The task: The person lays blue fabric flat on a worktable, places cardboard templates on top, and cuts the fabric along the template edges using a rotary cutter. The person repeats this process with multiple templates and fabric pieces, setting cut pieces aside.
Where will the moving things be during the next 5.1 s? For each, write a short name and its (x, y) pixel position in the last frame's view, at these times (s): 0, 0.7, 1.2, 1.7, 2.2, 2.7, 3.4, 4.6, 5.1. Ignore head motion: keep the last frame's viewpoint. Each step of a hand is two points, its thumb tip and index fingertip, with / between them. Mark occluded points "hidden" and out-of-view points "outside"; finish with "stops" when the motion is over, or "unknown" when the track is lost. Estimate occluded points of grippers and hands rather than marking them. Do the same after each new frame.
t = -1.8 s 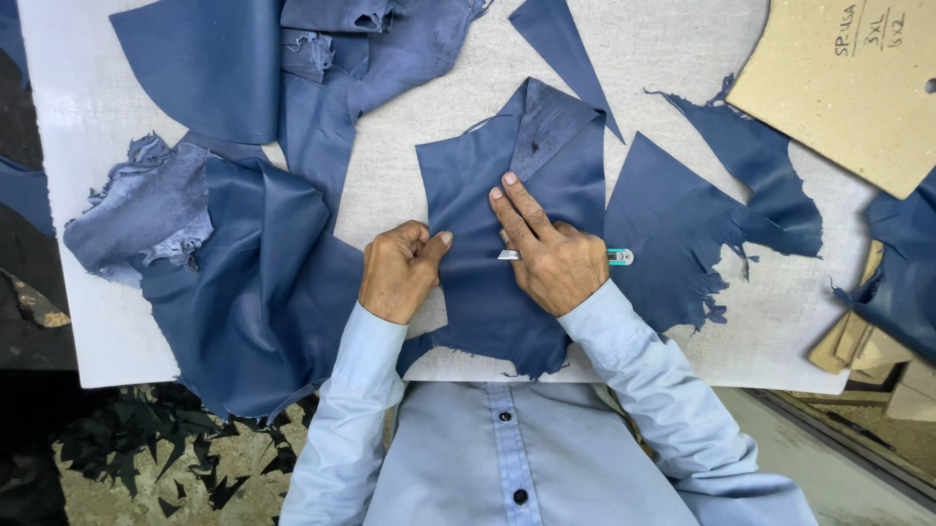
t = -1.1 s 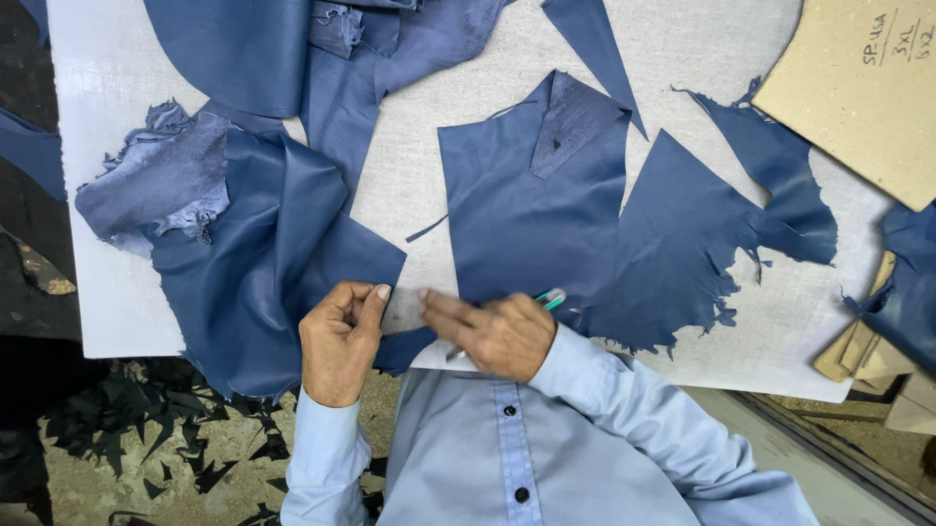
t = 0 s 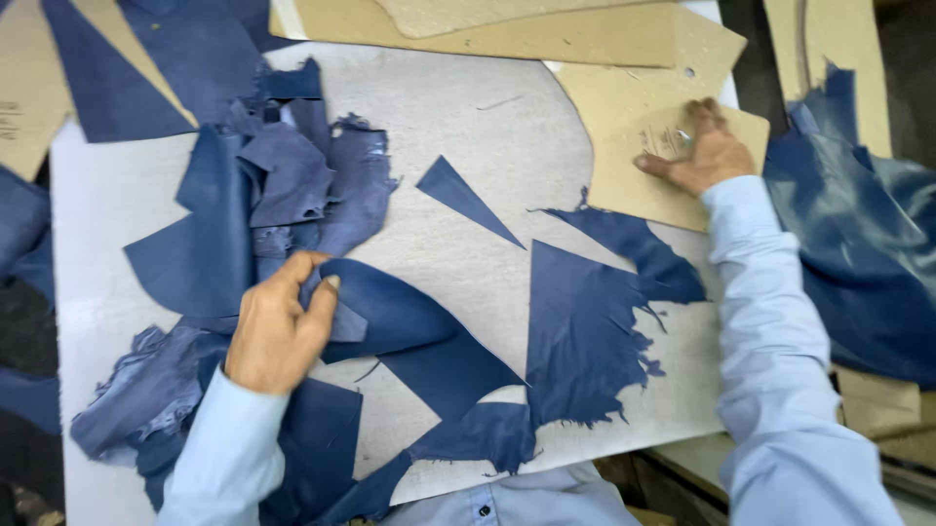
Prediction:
teal utility knife: (564, 274) (538, 269) (584, 251) (563, 336) hidden hidden (582, 330) (573, 317) (680, 329)
cut blue leather panel: (409, 333) (411, 273) (250, 314) (176, 186) (110, 73) stops
curved cardboard template: (665, 146) (482, 335) (401, 285) (294, 176) (197, 76) stops
large ragged blue leather piece: (300, 438) (300, 438) (300, 438) (300, 438) (235, 427) (372, 393) (389, 316) (401, 333) (463, 350)
left hand: (327, 290)/(328, 273) (312, 289)/(341, 287) (212, 242)/(257, 209) unknown
right hand: (624, 161)/(689, 87) (512, 300)/(508, 288) (526, 256)/(533, 217) (527, 324)/(534, 315) (478, 412)/(488, 363) (582, 276)/(590, 267) (551, 334)/(582, 313) (536, 325)/(561, 310) (667, 273)/(682, 281)

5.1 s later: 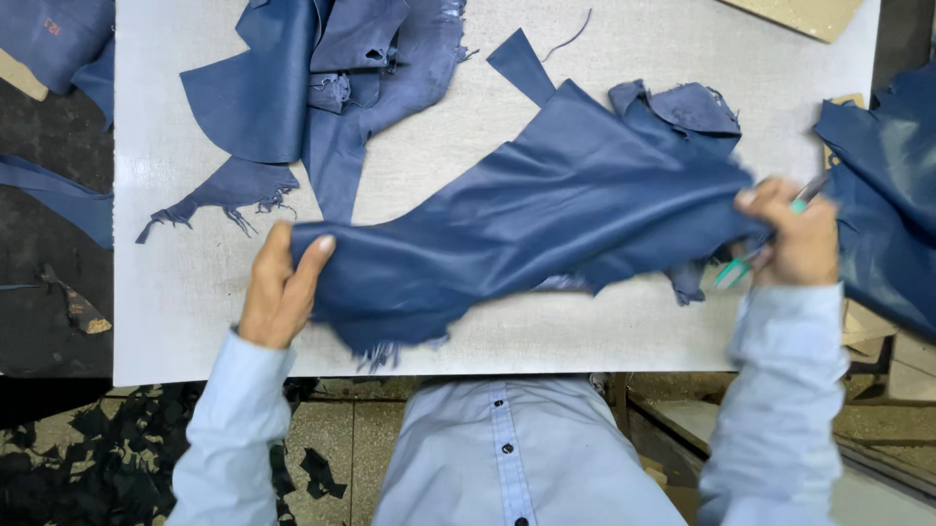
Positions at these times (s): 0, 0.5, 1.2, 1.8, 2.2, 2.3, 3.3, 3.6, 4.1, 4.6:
teal utility knife: (746, 260) (879, 314) (675, 342) hidden hidden hidden (656, 320) hidden hidden hidden
large ragged blue leather piece: (519, 226) (644, 138) (479, 219) (505, 221) (495, 216) (495, 216) (495, 216) (495, 216) (488, 222) (476, 221)
bunch of blue leather scraps: (333, 73) (333, 73) (333, 73) (333, 73) (333, 73) (362, 16) outside outside stops
left hand: (328, 236)/(314, 249) (290, 74)/(299, 41) (305, 234)/(245, 171) (522, 281)/(504, 197) (399, 178)/(348, 108) (398, 137)/(324, 55) outside (290, 43)/outside (331, 236)/(304, 235) (412, 242)/(355, 187)
right hand: (746, 199)/(763, 207) (920, 253)/outside (641, 327)/(650, 313) (669, 302)/(701, 285) (569, 302)/(602, 259) (566, 302)/(601, 256) (550, 267)/(601, 209) (558, 265)/(607, 209) (566, 251)/(613, 194) (563, 276)/(609, 222)

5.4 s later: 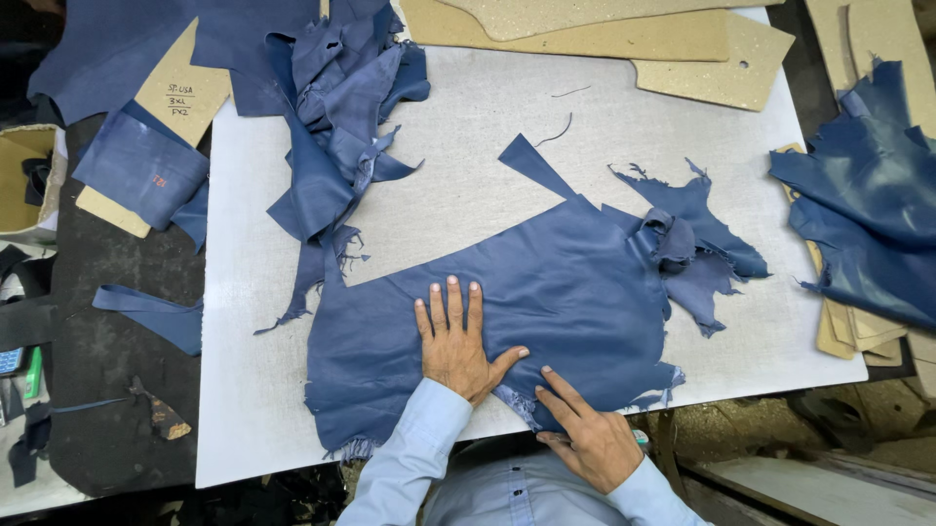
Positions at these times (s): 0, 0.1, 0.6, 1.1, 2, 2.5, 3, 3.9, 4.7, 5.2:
teal utility knife: (638, 437) (639, 439) (627, 440) (613, 442) (935, 342) outside (802, 92) (878, 341) (865, 315) (860, 316)
glossy dark blue leather hide: (866, 205) (866, 205) (866, 205) (866, 205) outside (932, 164) (768, 23) (821, 20) stops
stack of short cardboard templates: hidden hidden hidden hidden (828, 285) (828, 285) (828, 285) (807, 266) (824, 250) (826, 250)
left hand: (526, 351)/(470, 284) (526, 351)/(470, 284) (525, 351)/(469, 283) (563, 344)/(510, 264) (557, 394)/(527, 322) (549, 396)/(516, 332) (538, 400)/(497, 337) (532, 380)/(499, 326) (583, 437)/(592, 426) (605, 451)/(608, 438)
right hand: (542, 442)/(538, 388) (549, 444)/(538, 388) (559, 437)/(548, 409) (570, 432)/(557, 423) (891, 332)/outside outside (797, 85)/(803, 55) (849, 327)/(897, 321) (820, 315)/(866, 300) (820, 314)/(864, 304)

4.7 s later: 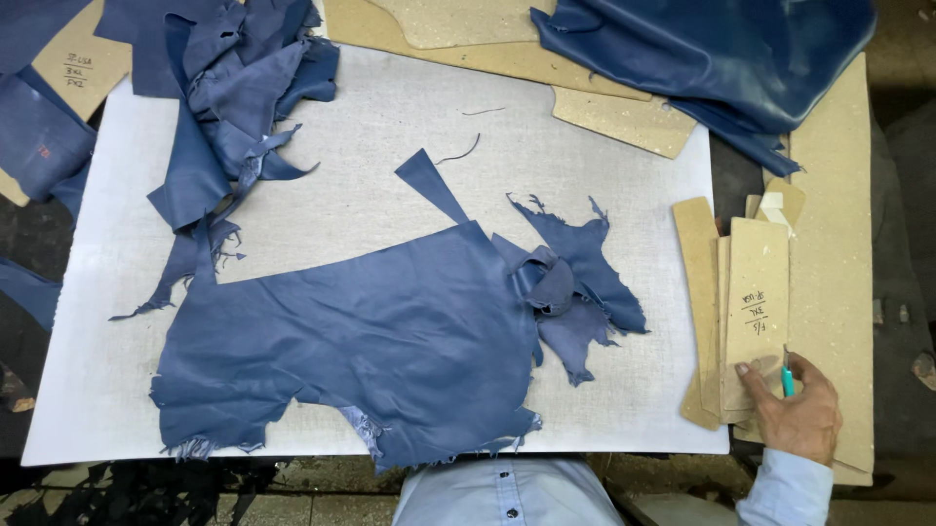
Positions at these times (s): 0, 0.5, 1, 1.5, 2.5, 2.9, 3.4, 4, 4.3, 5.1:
teal utility knife: (787, 378) (782, 379) (780, 378) (803, 372) (709, 359) (770, 352) (779, 324) (544, 370) (555, 373) (570, 408)
bunch of blue leather scraps: (241, 102) (241, 102) (241, 102) (241, 102) (241, 102) (241, 102) (241, 102) (241, 102) (241, 102) (314, 127)
stack of short cardboard templates: (755, 307) (756, 307) (755, 310) (755, 323) (671, 292) (710, 288) (724, 279) (710, 286) hidden hidden
left hand: (453, 467)/(472, 456) (470, 486)/(480, 472) (482, 498)/(483, 484) (492, 510)/(484, 497) (528, 476)/(528, 470) (538, 504)/(547, 490) (501, 493)/(503, 469) (365, 416)/(369, 386) (245, 224)/(211, 186) (318, 155)/(309, 102)
right hand: (741, 372)/(792, 363) (742, 371)/(790, 367) (741, 371)/(789, 365) (744, 374)/(776, 377) (680, 342)/(684, 342) (738, 333)/(747, 334) (740, 312)/(752, 305) (522, 363)/(547, 331) (531, 364)/(563, 335) (552, 360)/(578, 347)

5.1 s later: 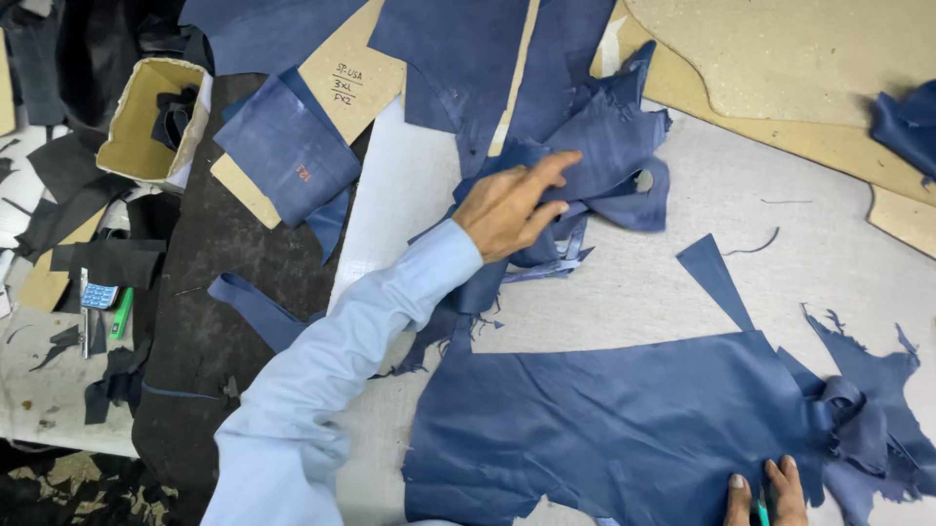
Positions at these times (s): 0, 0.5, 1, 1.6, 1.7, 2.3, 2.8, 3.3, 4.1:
teal utility knife: (762, 510) hidden hidden (760, 498) (760, 499) (765, 500) (762, 502) (758, 489) outside
bunch of blue leather scraps: (578, 175) (554, 185) stops
long cardboard template wrapped in blue leather: (310, 124) (310, 120) (315, 117) (316, 122) (316, 121) (326, 121) (269, 132) (380, 212) (468, 296)
left hand: (568, 204)/(580, 147) (314, 139)/(213, 70) (321, 114)/(239, 47) (303, 115)/(282, 84) (294, 106)/(279, 81) (353, 83)/(301, 25) (252, 54)/(244, 48) (351, 167)/(354, 159) outside/(484, 460)
right hand: (740, 450)/(772, 443) (745, 427)/(781, 430) (739, 435)/(780, 429) (739, 437)/(775, 439) (741, 439)/(774, 440) (747, 442)/(782, 442) (742, 445)/(771, 444) (741, 460)/(771, 452) (714, 496)/(740, 483)

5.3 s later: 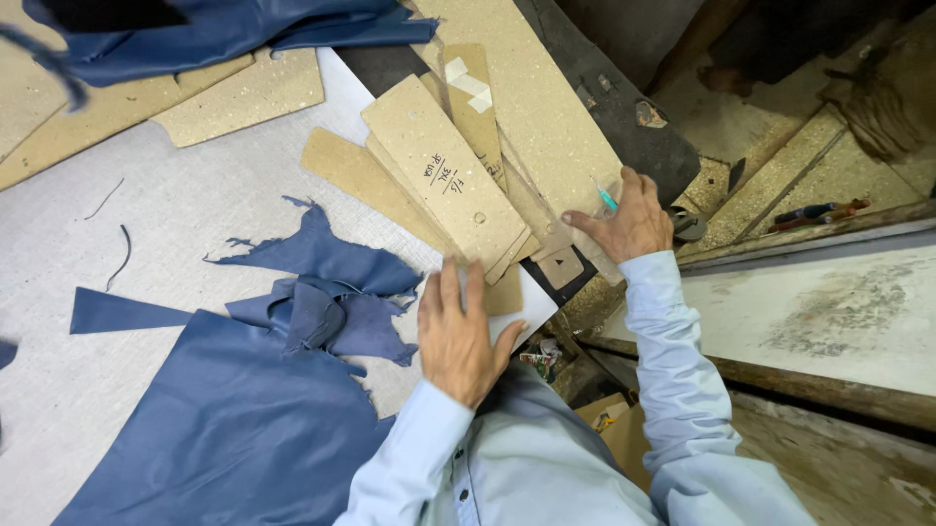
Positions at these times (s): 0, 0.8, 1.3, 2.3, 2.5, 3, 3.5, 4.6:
teal utility knife: (607, 199) (725, 162) (564, 245) (567, 152) (533, 169) (362, 341) (235, 431) outside
stack of short cardboard templates: (443, 175) (381, 169) (399, 193) (465, 158) (465, 158) hidden hidden hidden
wide long cardboard template: (541, 110) (631, 123) (624, 129) hidden hidden hidden hidden hidden
left hand: (523, 325)/(473, 262) (429, 270)/(408, 216) (438, 286)/(377, 244) (448, 330)/(423, 308) (389, 404)/(382, 398) outside outside outside
right hand: (569, 219)/(632, 168) (694, 180)/(716, 176) (541, 249)/(559, 211) (534, 158)/(542, 140) (512, 135)/(496, 153) (342, 359)/(330, 330) (215, 446)/(206, 419) outside

